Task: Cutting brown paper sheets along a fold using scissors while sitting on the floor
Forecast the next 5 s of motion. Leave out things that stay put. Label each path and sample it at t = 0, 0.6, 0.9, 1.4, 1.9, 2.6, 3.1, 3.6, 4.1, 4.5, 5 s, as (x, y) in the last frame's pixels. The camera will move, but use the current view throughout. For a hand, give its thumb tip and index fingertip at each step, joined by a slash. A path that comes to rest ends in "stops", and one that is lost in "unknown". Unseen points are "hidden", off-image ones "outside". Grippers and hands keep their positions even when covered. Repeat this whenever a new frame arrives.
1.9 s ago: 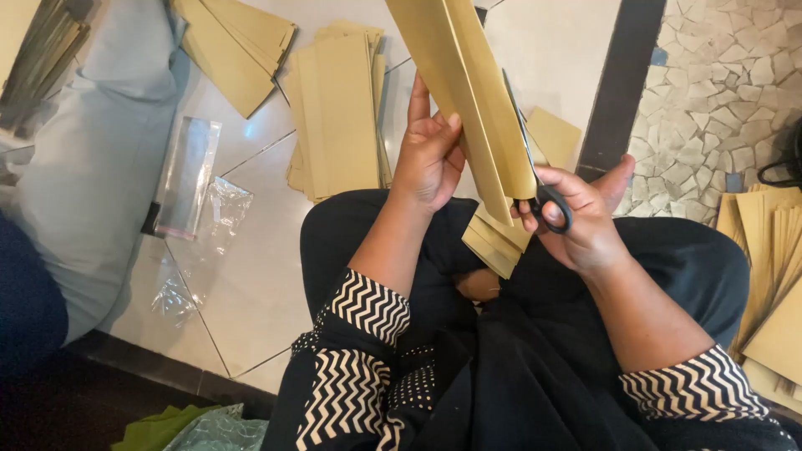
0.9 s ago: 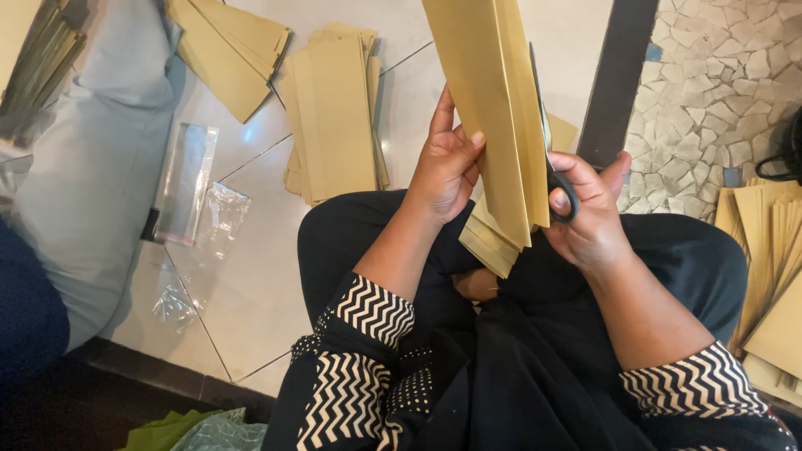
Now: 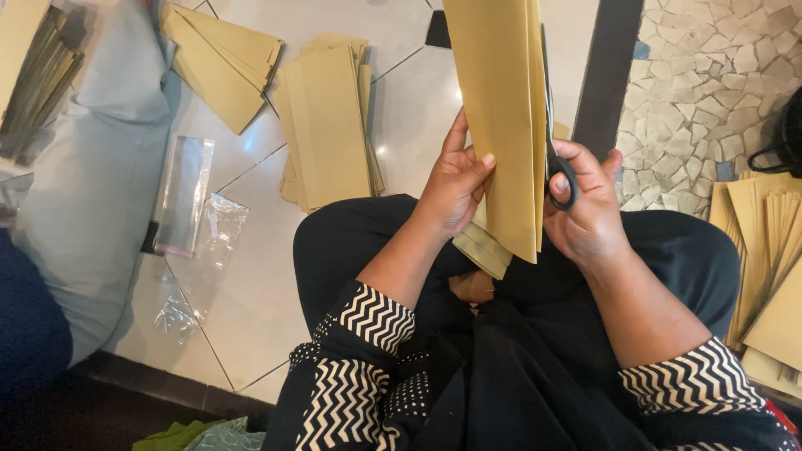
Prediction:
black-handled scissors: (551, 147) (574, 129) (575, 126) (592, 118) (609, 107) (627, 99) (647, 89) (611, 107) (512, 194) (503, 186) (499, 188)
folded brown paper sheet: (504, 106) (530, 116) (529, 115) (544, 117) (558, 117) (569, 118) (576, 123) (475, 95) (365, 83) (392, 88) (391, 86)
left hand: (494, 158)/(468, 106) (511, 173)/(490, 119) (511, 174)/(491, 120) (517, 179)/(500, 121) (522, 182)/(509, 126) (527, 185)/(517, 127) (527, 189)/(519, 137) (462, 135)/(429, 97) (362, 108)/(328, 88) (384, 110)/(341, 88) (378, 109)/(334, 83)
right hand: (562, 177)/(559, 145) (580, 159)/(575, 128) (579, 156)/(576, 129) (594, 151)/(592, 124) (614, 141)/(611, 119) (631, 135)/(627, 115) (652, 129)/(638, 111) (623, 152)/(619, 121) (553, 230)/(521, 198) (538, 225)/(510, 191) (526, 224)/(509, 191)

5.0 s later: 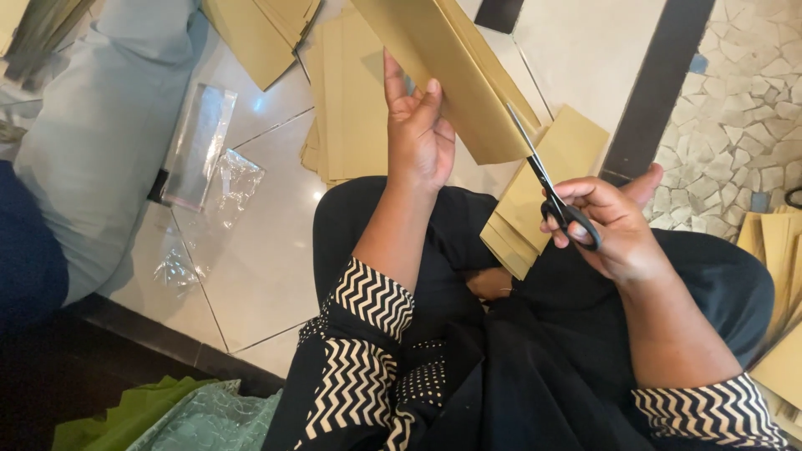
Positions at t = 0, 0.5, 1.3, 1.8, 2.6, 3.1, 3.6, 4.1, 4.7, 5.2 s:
black-handled scissors: (549, 188) (545, 183) (549, 177) (551, 176) (548, 171) (557, 167) (558, 159) (568, 157) (597, 149) (614, 137)
folded brown paper sheet: (451, 63) (457, 60) (470, 62) (472, 63) (461, 56) (467, 57) (480, 59) (506, 66) (542, 82) (566, 94)
left hand: (434, 85)/(388, 50) (445, 89)/(398, 50) (460, 92)/(414, 47) (462, 94)/(420, 48) (460, 93)/(410, 51) (467, 98)/(418, 55) (474, 104)/(427, 62) (491, 117)/(449, 73) (528, 142)/(491, 90) (546, 158)/(515, 102)
right hand: (573, 231)/(557, 193) (568, 228)/(549, 186) (573, 223)/(553, 170) (573, 224)/(556, 167) (571, 216)/(551, 157) (581, 208)/(558, 154) (566, 199)/(559, 162) (574, 193)/(569, 162) (604, 183)/(598, 148) (623, 175)/(618, 146)

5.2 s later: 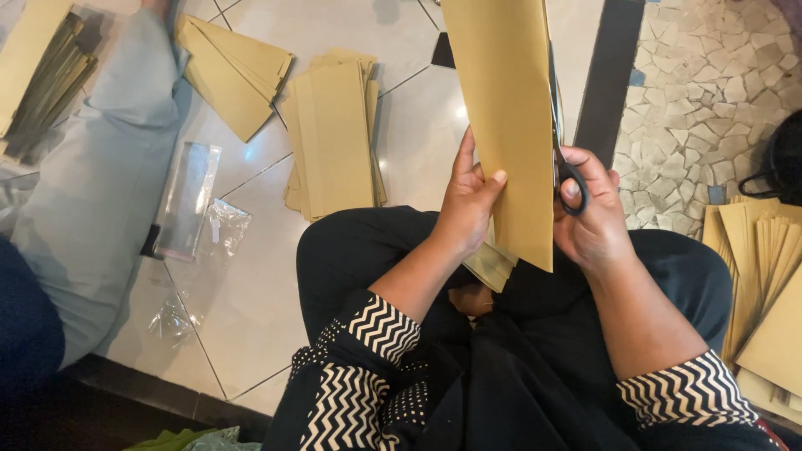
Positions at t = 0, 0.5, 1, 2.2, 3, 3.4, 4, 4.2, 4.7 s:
black-handled scissors: (558, 148) (575, 139) (585, 133) (735, 107) (720, 97) (685, 97) (628, 121) (613, 123) (607, 124)
folded brown paper sheet: (511, 115) (530, 123) (539, 126) (580, 187) (439, 159) (334, 129) (331, 143) stops
folded brown paper sheet: (512, 169) (512, 169) (512, 169) (512, 169) (512, 169) (512, 169) (512, 169) (512, 169) (575, 213)
left hand: (503, 173)/(469, 126) (516, 184)/(486, 134) (518, 190)/(492, 140) (527, 237)/(520, 184) (415, 154)/(389, 107) (319, 154)/(303, 120) (506, 189)/(489, 147) (519, 208)/(505, 163) (509, 192)/(506, 166)
right hand: (570, 181)/(564, 156) (580, 175)/(577, 145) (590, 172)/(587, 145) (736, 130)/(733, 99) (723, 117)/(718, 96) (684, 123)/(685, 108) (630, 141)/(637, 118) (612, 144)/(622, 118) (607, 142)/(613, 117)

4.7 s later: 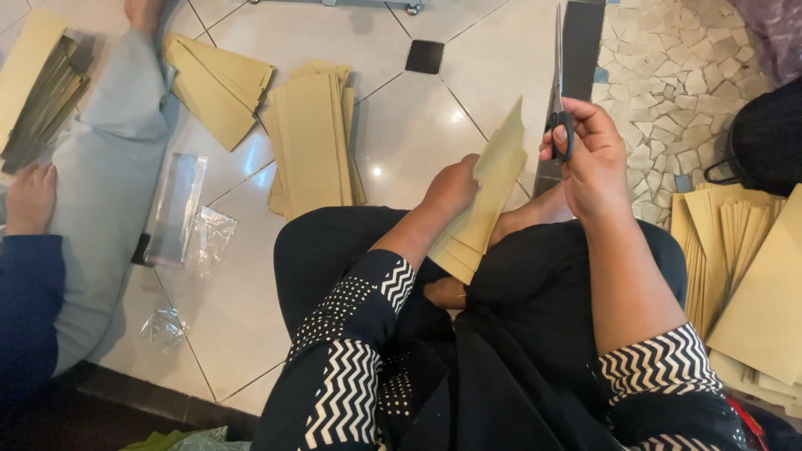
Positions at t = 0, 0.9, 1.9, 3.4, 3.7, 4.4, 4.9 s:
black-handled scissors: (558, 110) (490, 146) (512, 143) (455, 211) (451, 207) (467, 177) (470, 177)
folded brown paper sheet: (494, 178) (428, 127) (419, 141) (304, 106) (315, 105) (340, 74) (338, 76)
left hand: (479, 183)/(477, 159) (405, 129)/(476, 131) (408, 133)/(459, 116) (326, 115)/(322, 94) (335, 116)/(323, 94) (388, 122)/(351, 88) (384, 123)/(350, 82)
right hand: (558, 127)/(563, 104) (496, 175)/(497, 145) (520, 176)/(516, 146) (488, 243)/(460, 213) (474, 237)/(454, 203) (493, 215)/(475, 180) (492, 216)/(476, 183)

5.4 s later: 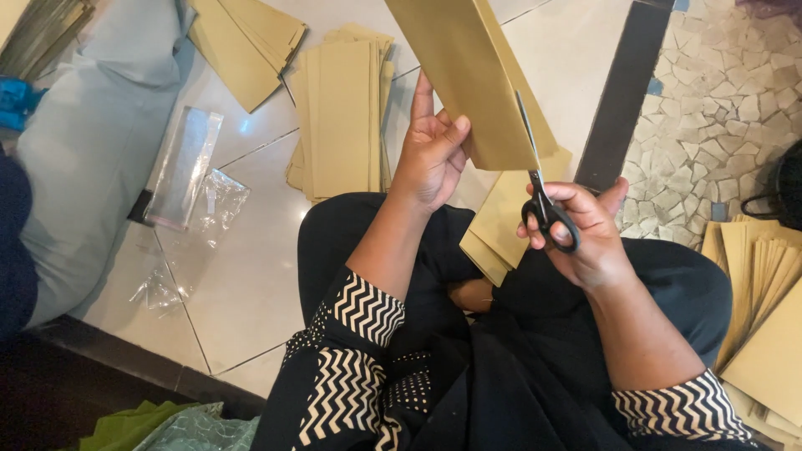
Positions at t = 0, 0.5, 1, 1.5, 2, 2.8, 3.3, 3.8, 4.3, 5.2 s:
black-handled scissors: (539, 185) (551, 183) (555, 181) (559, 179) (569, 170) (575, 163) (596, 152) (613, 146) (575, 178) (577, 172)
folded brown paper sheet: (474, 69) (487, 75) (491, 74) (489, 74) (496, 75) (513, 81) (539, 92) (559, 107) (509, 119) (513, 128)
left hand: (466, 122)/(431, 65) (478, 129)/(447, 68) (481, 129)/(452, 70) (484, 130)/(448, 71) (487, 130)/(450, 70) (501, 141)/(467, 81) (519, 159)/(489, 94) (530, 172)/(508, 106) (487, 134)/(497, 118) (496, 137)/(516, 154)
right hand: (558, 234)/(542, 191) (566, 226)/(556, 184) (571, 223)/(561, 172) (572, 221)/(566, 172) (579, 208)/(578, 164) (577, 190)/(576, 153) (598, 179)/(590, 146) (618, 176)/(609, 146) (576, 213)/(578, 176) (589, 201)/(580, 174)

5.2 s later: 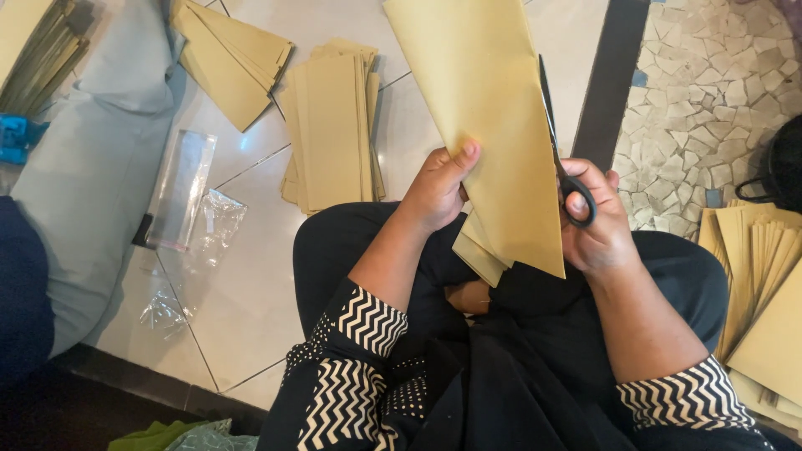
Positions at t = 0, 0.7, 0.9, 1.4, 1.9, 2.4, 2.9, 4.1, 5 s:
black-handled scissors: (560, 167) (566, 159) (574, 150) (582, 145) (583, 141) (598, 134) (601, 132) (566, 144) (605, 129)
folded brown paper sheet: (491, 128) (503, 136) (512, 139) (522, 145) (527, 149) (539, 156) (542, 159) (567, 153) (542, 155)
left hand: (475, 138)/(496, 153) (486, 153)/(498, 174) (499, 152)/(508, 175) (502, 165)/(512, 186) (512, 164)/(521, 187) (519, 174)/(524, 197) (524, 176)/(529, 199) (561, 214)/(530, 137) (538, 185)/(546, 134)
right hand: (574, 195)/(563, 169) (575, 189)/(566, 160) (585, 185)/(575, 155) (591, 179)/(581, 152) (591, 175)/(586, 149) (608, 169)/(597, 143) (611, 168)/(602, 143) (559, 172)/(574, 136) (623, 159)/(605, 126)

